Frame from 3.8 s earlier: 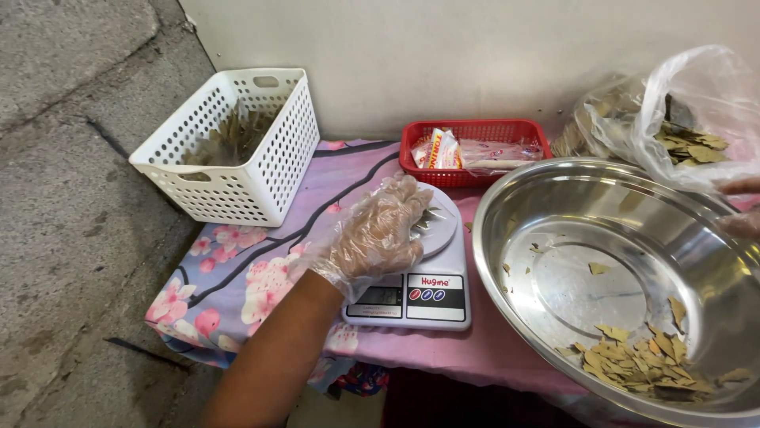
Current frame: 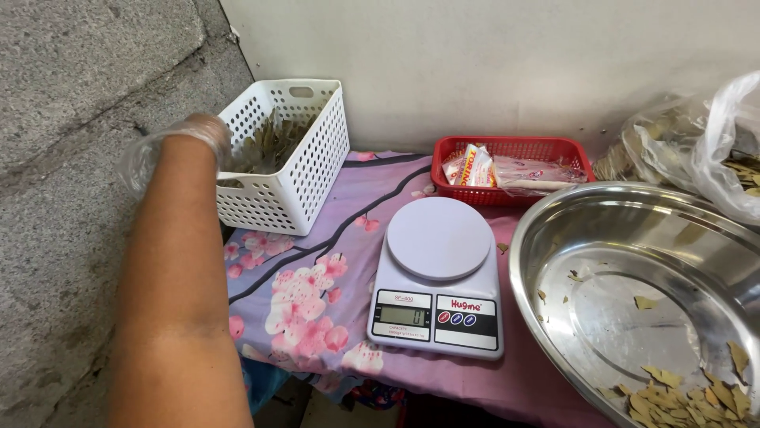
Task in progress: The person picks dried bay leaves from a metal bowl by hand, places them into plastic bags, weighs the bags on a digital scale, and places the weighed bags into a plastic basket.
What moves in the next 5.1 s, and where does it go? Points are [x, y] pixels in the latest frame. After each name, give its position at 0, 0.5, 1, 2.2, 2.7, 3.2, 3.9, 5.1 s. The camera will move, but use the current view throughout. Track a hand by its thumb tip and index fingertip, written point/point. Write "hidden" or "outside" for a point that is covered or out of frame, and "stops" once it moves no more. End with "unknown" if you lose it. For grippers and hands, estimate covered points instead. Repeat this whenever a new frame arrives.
left hand: [218, 127]/[208, 137] [223, 149]/[218, 166] [354, 119]/[350, 132] [560, 207]/[560, 200] [452, 176]/[507, 165] [502, 176]/[519, 169] [536, 202]/[522, 168] [524, 183]/[531, 181]

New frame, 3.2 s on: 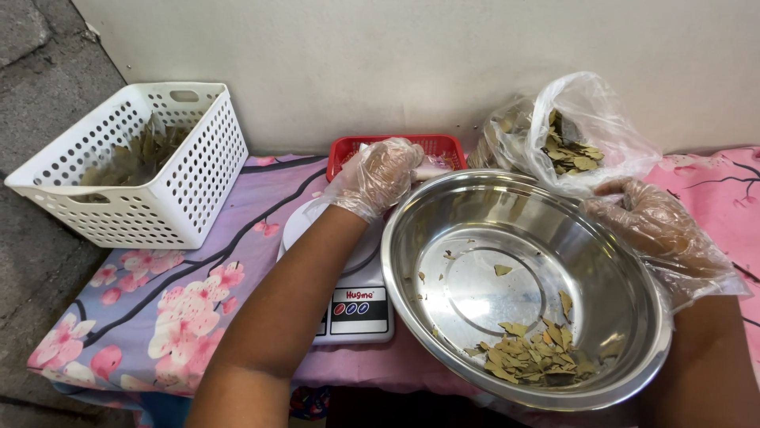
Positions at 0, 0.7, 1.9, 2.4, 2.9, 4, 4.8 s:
small clear plastic bag: hidden hidden [415, 174] [423, 175] [416, 170] [449, 128] [482, 191]
left hand: [390, 168]/[404, 161] [415, 188]/[403, 160] [404, 172]/[410, 170] [418, 183]/[420, 165] [401, 171]/[389, 180] [431, 127]/[425, 131] [492, 210]/[493, 157]
right hand: [587, 207]/[596, 196] [584, 207]/[593, 196] [579, 210]/[591, 197] [580, 209]/[590, 197] [578, 210]/[588, 197] [590, 200]/[569, 167] [479, 193]/[499, 214]

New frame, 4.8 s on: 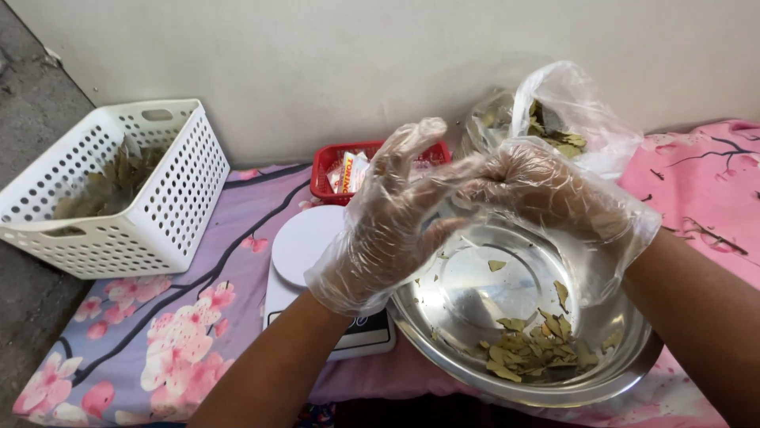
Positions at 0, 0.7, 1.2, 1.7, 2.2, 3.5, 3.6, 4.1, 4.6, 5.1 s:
small clear plastic bag: [465, 190] [458, 224] [456, 217] [466, 213] [465, 230] [498, 196] [491, 200] [456, 205] [465, 203] [459, 223]
left hand: [477, 210]/[473, 156] [441, 193]/[442, 157] [457, 213]/[467, 197] [467, 226]/[475, 202] [443, 207]/[455, 193] [441, 191]/[421, 158] [475, 232]/[419, 136] [448, 230]/[454, 162] [437, 225]/[452, 162] [450, 253]/[475, 179]
right hand: [463, 191]/[485, 211] [473, 204]/[484, 224] [440, 226]/[437, 226] [467, 215]/[477, 214] [491, 214]/[464, 192] [513, 140]/[513, 154] [504, 156]/[502, 165] [480, 225]/[452, 191] [503, 209]/[484, 201] [483, 263]/[461, 239]

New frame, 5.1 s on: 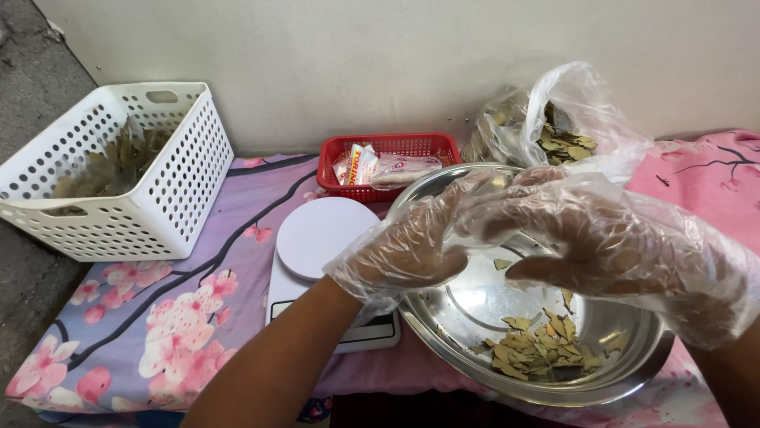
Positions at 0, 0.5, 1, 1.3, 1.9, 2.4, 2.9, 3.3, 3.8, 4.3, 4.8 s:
small clear plastic bag: [475, 220] [472, 230] [474, 232] [471, 243] [485, 214] [510, 220] [517, 216] [520, 214] [512, 209] [496, 224] [499, 249]
left hand: [462, 250]/[492, 176] [475, 280]/[490, 181] [470, 273]/[494, 187] [470, 275]/[492, 195] [485, 235]/[486, 191] [483, 243]/[469, 234] [483, 239]/[463, 235] [483, 237]/[464, 233] [482, 236]/[467, 231] [486, 225]/[492, 202] [483, 235]/[492, 215]
right hand: [502, 261]/[479, 236] [505, 245]/[493, 238] [539, 190]/[519, 184] [566, 146]/[556, 143] [506, 215]/[507, 213] [555, 187]/[552, 166] [573, 249]/[562, 224] [575, 244]/[571, 220] [577, 248]/[549, 212] [529, 283]/[490, 220] [517, 299]/[503, 214]

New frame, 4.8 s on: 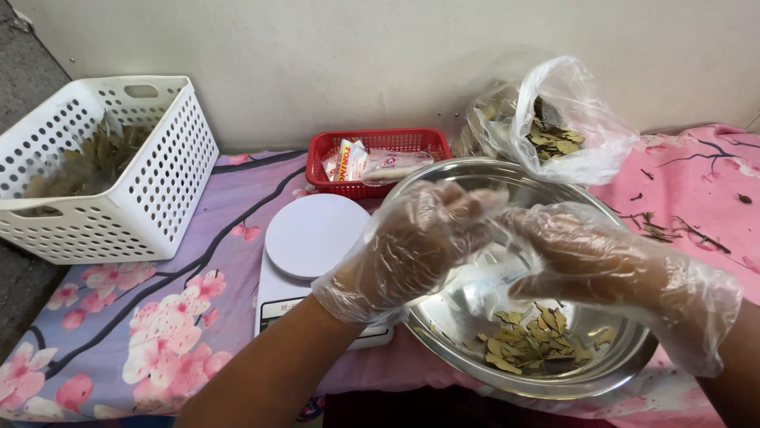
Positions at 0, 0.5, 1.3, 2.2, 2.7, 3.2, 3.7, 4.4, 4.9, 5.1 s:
small clear plastic bag: [489, 244] [487, 268] [477, 264] [476, 255] [468, 241] [471, 239] [470, 234] [496, 237] stops
handful of dried bay leaves: hidden hidden hidden hidden hidden hidden [548, 131] [583, 90] [546, 165] [547, 176]
left hand: [473, 230]/[482, 210] [481, 252]/[489, 239] [488, 263]/[509, 231] [468, 290]/[498, 190] [459, 277]/[488, 184] [469, 271]/[489, 179] [475, 260]/[485, 178] [505, 271]/[494, 179] [492, 271]/[481, 182] [493, 273]/[479, 182]
right hand: [508, 294]/[493, 209] [509, 278]/[518, 271] [483, 319]/[429, 278] [551, 236]/[541, 228] [558, 141]/[555, 138] [517, 156]/[513, 141] [542, 141]/[526, 130] [577, 95]/[577, 88] [564, 175]/[524, 168] [561, 189]/[527, 190]

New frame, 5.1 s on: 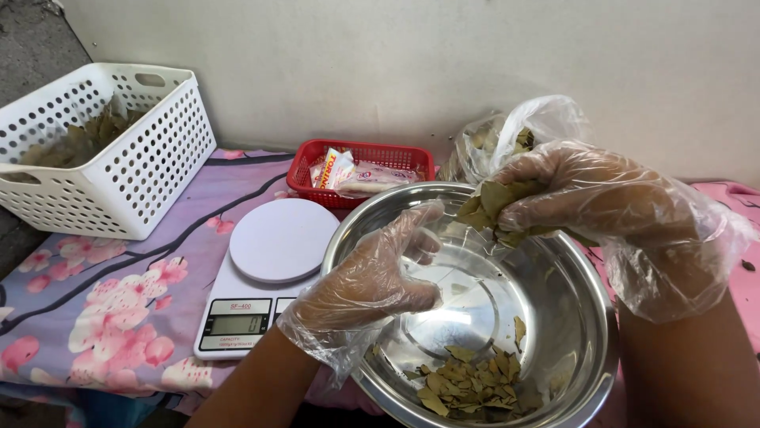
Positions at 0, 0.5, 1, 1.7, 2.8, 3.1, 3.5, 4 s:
handful of dried bay leaves: [499, 208] [472, 235] [489, 217] [509, 223] [462, 246] [450, 252] stops
left hand: [431, 301]/[441, 206] [440, 318]/[459, 215] [437, 310]/[451, 220] [435, 304]/[450, 215] [450, 300]/[463, 228] [449, 301]/[474, 227] [444, 294]/[459, 219] [450, 286]/[457, 215]
right hand: [509, 223]/[479, 220] [483, 247]/[459, 238] [485, 227]/[465, 218] [498, 230]/[493, 237] [482, 207]/[453, 204] [475, 213]/[450, 200] [500, 196]/[484, 189] [489, 232]/[475, 242]

